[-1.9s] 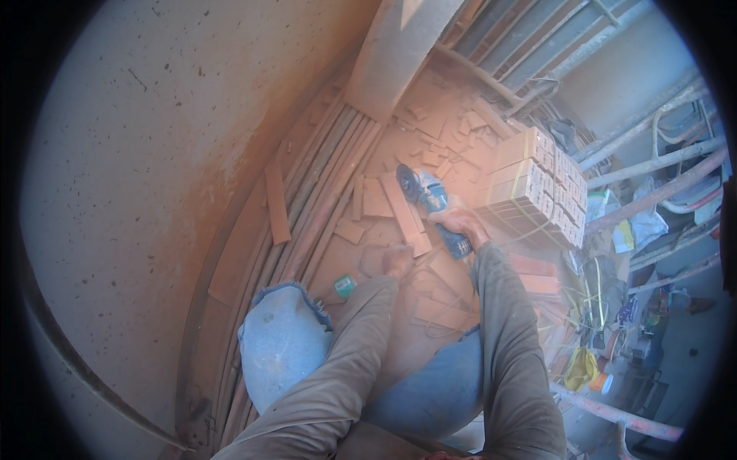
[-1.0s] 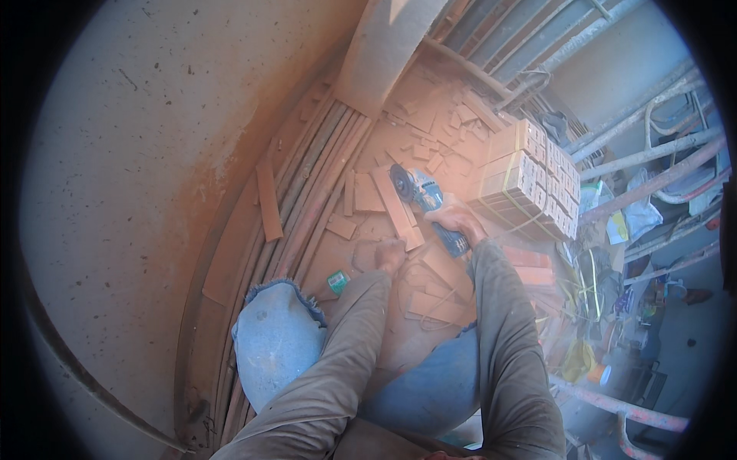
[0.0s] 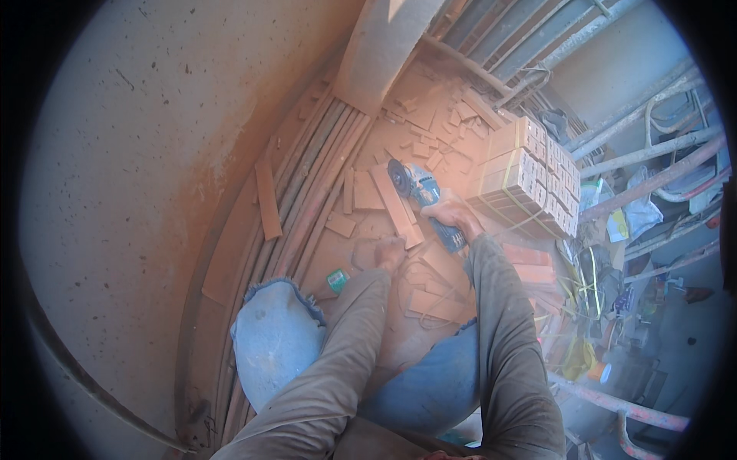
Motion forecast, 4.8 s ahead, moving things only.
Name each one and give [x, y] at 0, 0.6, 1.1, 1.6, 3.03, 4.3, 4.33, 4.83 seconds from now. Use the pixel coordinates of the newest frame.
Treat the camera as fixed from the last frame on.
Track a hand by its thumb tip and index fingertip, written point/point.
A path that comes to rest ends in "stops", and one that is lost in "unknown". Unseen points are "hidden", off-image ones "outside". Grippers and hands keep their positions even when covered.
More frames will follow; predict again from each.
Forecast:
blue angle grinder: [428, 198] [434, 210] [433, 210] [430, 206] [437, 219] [443, 226] stops
right hand: [423, 211]/[430, 205] [430, 224]/[439, 215] [430, 224]/[437, 215] [426, 220]/[435, 212] [432, 232]/[441, 221] [438, 238]/[445, 231] stops

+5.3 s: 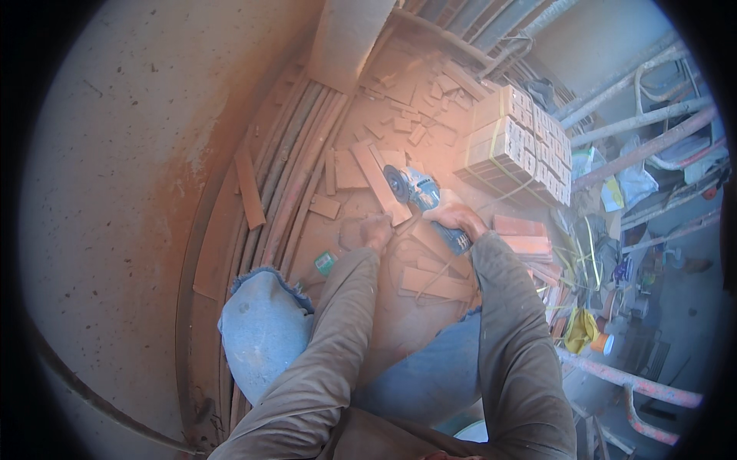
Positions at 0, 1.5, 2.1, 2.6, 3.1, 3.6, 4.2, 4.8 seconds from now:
blue angle grinder: [430, 200] [414, 176] [415, 175] [416, 180] [436, 187] [440, 183] [445, 176] [455, 180]
long notched terracotta tile: [381, 184] [380, 184] [379, 184] [373, 184] [370, 187] [350, 182] [365, 185] [365, 185]
left hand: [385, 212]/[387, 223] [389, 215]/[391, 227] [387, 215]/[387, 227] [387, 215]/[390, 224] [372, 216]/[378, 220] [339, 208]/[343, 212] [457, 221]/[447, 212] [454, 231]/[444, 225]
right hand: [423, 213]/[429, 204] [410, 188]/[417, 183] [407, 186]/[414, 181] [412, 194]/[417, 184] [431, 197]/[437, 191] [434, 197]/[441, 188] [434, 182]/[436, 187] [445, 187]/[441, 186]

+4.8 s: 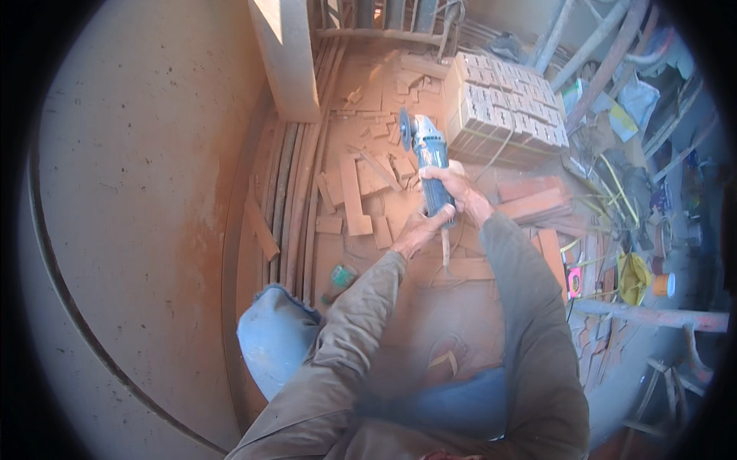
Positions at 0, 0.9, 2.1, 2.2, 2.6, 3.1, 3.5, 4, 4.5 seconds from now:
blue angle grinder: [433, 163] [450, 171] [444, 174] [451, 173] [429, 197] [388, 194] [375, 192] stops
long notched terracotta tile: [354, 197] [334, 184] [341, 172] [351, 168] [349, 186] [341, 191] [335, 193] stops
left hand: [447, 211]/[441, 209] [342, 211]/[333, 210] [323, 179]/[327, 170] [330, 187]/[331, 181] [328, 210]/[323, 204] [328, 209]/[323, 212] stops
right hand: [423, 173]/[423, 174] [438, 177]/[441, 177] [439, 185]/[450, 174] [440, 192]/[451, 177] [430, 213]/[437, 190] [402, 209]/[403, 180] [389, 209]/[386, 176] [390, 203]/[384, 175] [384, 207]/[379, 173]

